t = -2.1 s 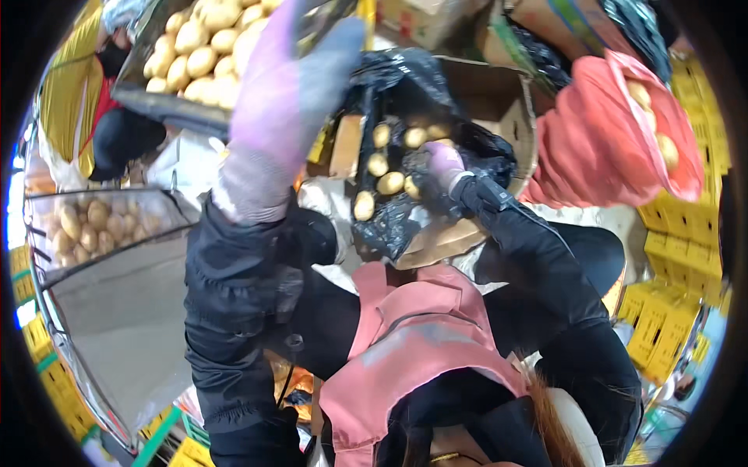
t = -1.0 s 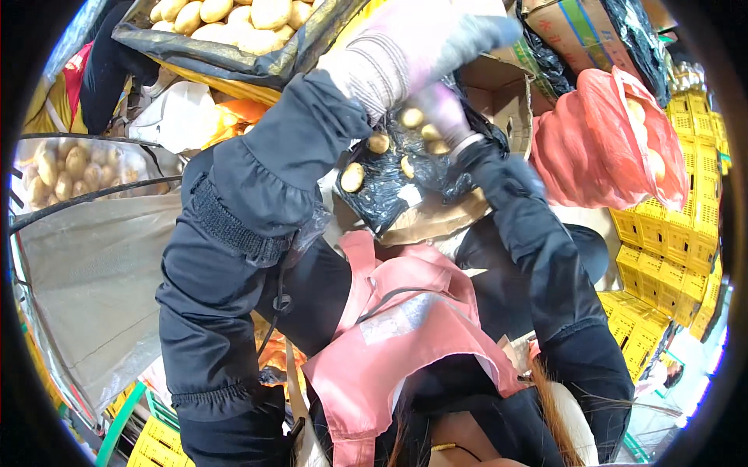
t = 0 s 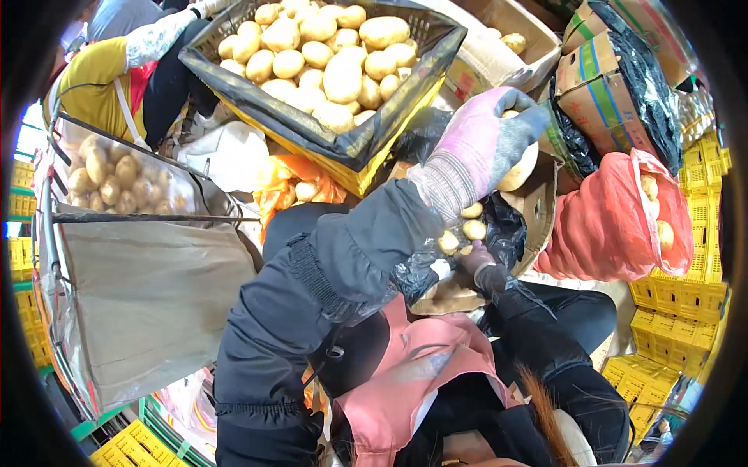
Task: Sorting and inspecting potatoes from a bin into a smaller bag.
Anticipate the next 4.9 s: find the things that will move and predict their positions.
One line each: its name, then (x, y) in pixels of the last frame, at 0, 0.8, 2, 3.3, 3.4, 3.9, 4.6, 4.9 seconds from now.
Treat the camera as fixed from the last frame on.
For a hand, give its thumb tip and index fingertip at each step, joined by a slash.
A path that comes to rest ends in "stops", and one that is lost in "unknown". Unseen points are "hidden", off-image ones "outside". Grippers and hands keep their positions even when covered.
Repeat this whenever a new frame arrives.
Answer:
oval yellow potato: (518, 163) (505, 157) (508, 252) (521, 265) (518, 259) (519, 253) (509, 219) (532, 217)
large yellow potato: hidden (500, 237) (554, 234) (565, 219) (559, 219) (564, 217) (519, 280) (522, 268)
left hand: (543, 118)/(527, 120) (525, 121)/(527, 115) (557, 229)/(547, 206) (561, 248)/(553, 182) (552, 247)/(551, 180) (560, 206)/(551, 176) (501, 184)/(513, 156) (543, 197)/(536, 196)
right hand: (457, 256)/(477, 245) (492, 246)/(494, 224) (573, 236)/(553, 205) (588, 228)/(572, 199) (576, 227)/(572, 189) (560, 244)/(586, 193) (531, 234)/(498, 231) (550, 218)/(523, 217)

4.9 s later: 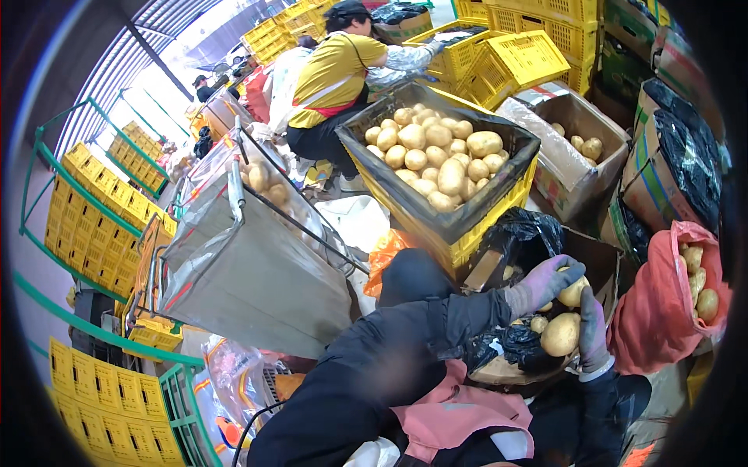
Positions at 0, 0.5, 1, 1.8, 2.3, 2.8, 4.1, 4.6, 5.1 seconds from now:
oval yellow potato: (573, 288) (571, 290) (554, 315) hidden hidden hidden hidden hidden hidden
large yellow potato: (561, 334) (564, 333) (587, 312) hidden hidden hidden hidden hidden hidden
oval yellow potato: hidden hidden hidden hidden hidden hidden (565, 309) (580, 297) (573, 300)
left hand: (580, 269)/(579, 273) (576, 268)/(578, 272) (578, 294)/(580, 297) (434, 135)/(448, 140) (497, 164)/(508, 165) (519, 176)/(532, 179) (576, 275)/(569, 278) (587, 290)/(583, 279) (576, 309)/(576, 276)
right hand: (587, 288)/(567, 290) (588, 288)/(567, 281) (609, 277)/(598, 272) (581, 277)/(576, 274) (533, 308)/(544, 297) (494, 312)/(496, 298) (567, 319)/(553, 295) (570, 309)/(576, 289) (560, 316)/(572, 292)

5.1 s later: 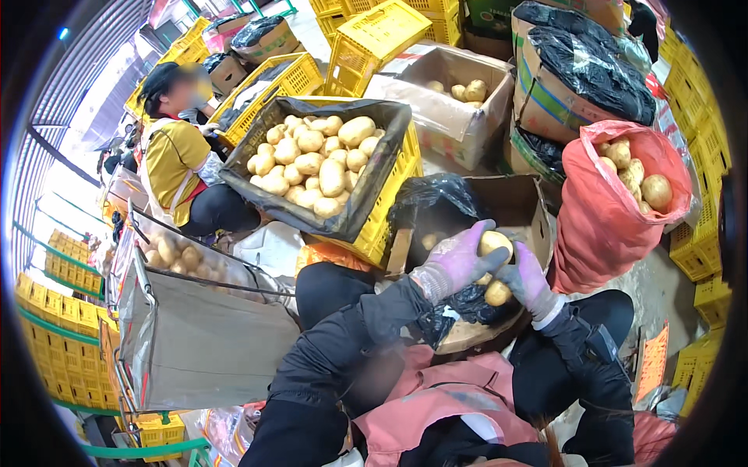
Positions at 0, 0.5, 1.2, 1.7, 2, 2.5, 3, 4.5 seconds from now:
oval yellow potato: (496, 248) (494, 231) (464, 262) (469, 275) (473, 276) (449, 251) hidden hidden
oval yellow potato: (498, 292) (511, 272) (517, 251) (491, 235) (494, 236) (466, 203) hidden hidden
left hand: (501, 257)/(489, 224) (499, 248)/(498, 206) (473, 218)/(487, 231) (496, 247)/(493, 224) (488, 248)/(497, 219) (457, 208)/(465, 193) (321, 146)/(328, 143) (301, 146)/(336, 124)
right hand: (489, 268)/(492, 239) (511, 234)/(495, 223) (527, 214)/(518, 208) (508, 201)/(500, 199) (509, 221)/(489, 221) (522, 217)/(505, 217) (511, 218)/(498, 218) (467, 273)/(468, 270)

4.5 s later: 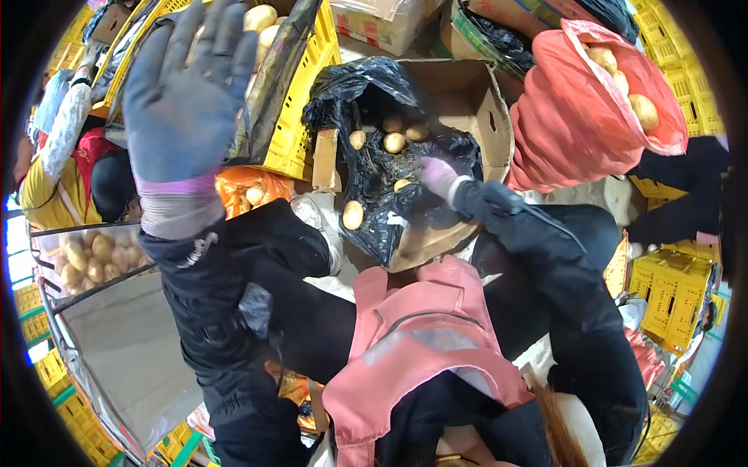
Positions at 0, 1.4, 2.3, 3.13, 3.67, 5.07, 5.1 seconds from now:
large yellow potato: hidden (394, 119) (301, 79) (440, 187) (440, 194) (420, 161) (426, 162)
oblong yellow potato: (353, 215) hidden hidden (427, 123) (457, 129) (441, 209) (438, 217)
left hand: (149, 52)/(205, 2) (366, 81)/(363, 65) (268, 41)/(300, 28) (463, 141)/(466, 121) (472, 133)/(461, 121) (398, 108)/(396, 87) (402, 112)/(399, 87)
right hand: (409, 172)/(409, 167) (412, 54)/(380, 82) (383, 151)/(381, 172) (502, 103)/(496, 87) (487, 159)/(475, 111) (465, 160)/(436, 163) (461, 168)/(429, 171)

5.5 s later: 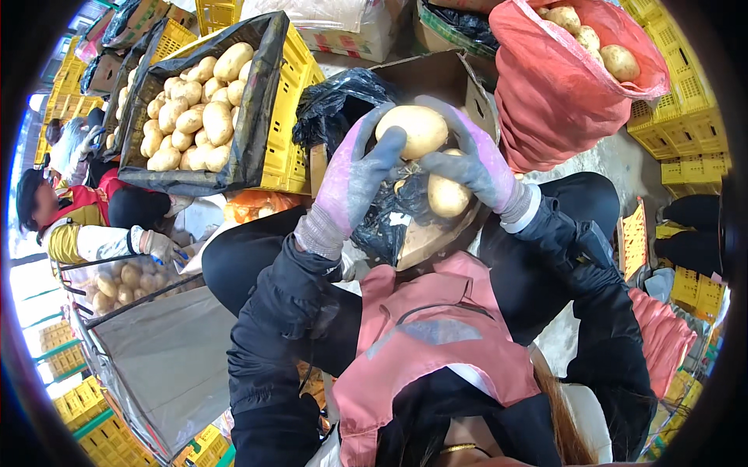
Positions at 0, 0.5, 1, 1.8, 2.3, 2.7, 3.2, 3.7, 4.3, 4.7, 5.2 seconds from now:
large yellow potato: (411, 131) (417, 140) (416, 156) (162, 79) hidden hidden hidden hidden hidden hidden hidden
round yellow potato: hidden hidden hidden (400, 185) (400, 185) (400, 185) (400, 185) (400, 185) (400, 185) (400, 185) (434, 176)
left hand: (395, 131)/(390, 114) (418, 177)/(401, 108) (422, 161)/(434, 137) (171, 74)/(147, 85) (173, 86)/(159, 87) (195, 140)/(198, 116) (271, 50)/(274, 49) (278, 67)/(265, 44) (269, 70)/(261, 47) (266, 68)/(258, 45) (271, 64)/(262, 40)
right hand: (425, 166)/(422, 102) (437, 145)/(431, 101) (453, 126)/(439, 112) (421, 123)/(416, 121) (431, 146)/(429, 142) (424, 153)/(419, 140) (416, 178)/(413, 172) (428, 93)/(431, 92) (426, 188)/(426, 183) (412, 166)/(413, 165) (413, 176)/(401, 168)

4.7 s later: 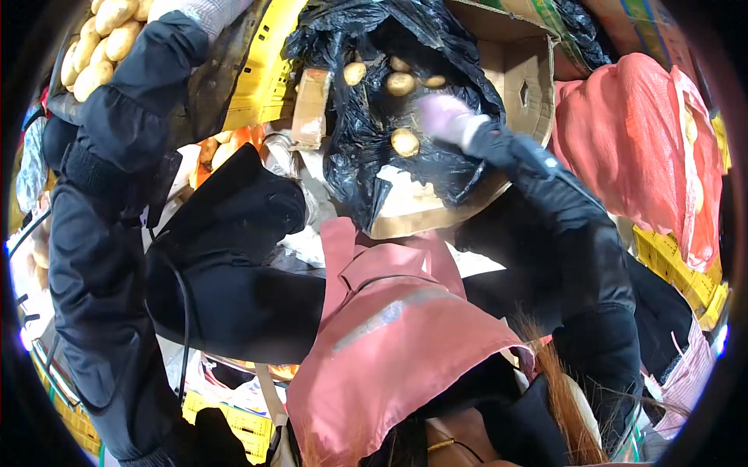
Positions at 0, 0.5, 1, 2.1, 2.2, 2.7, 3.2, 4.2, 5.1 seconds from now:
oval yellow potato: hidden (423, 131) (481, 211) (501, 194) (503, 200) (503, 187) (458, 269) (134, 52) (233, 72)
round yellow potato: (404, 142) (454, 156) (509, 236) (523, 229) (526, 237) (545, 254) (532, 249) hidden hidden
left hand: outside outside (491, 226)/(491, 157) (502, 224)/(500, 143) (514, 222)/(508, 142) (471, 148)/(497, 132) (515, 221)/(505, 209) (81, 42)/outside (109, 15)/outside
right hand: (421, 118)/(421, 115) (430, 147)/(416, 126) (463, 233)/(509, 173) (483, 230)/(525, 167) (486, 238)/(524, 172) (540, 233)/(547, 179) (591, 191)/(563, 153) (475, 113)/(469, 96) (393, 72)/(404, 66)

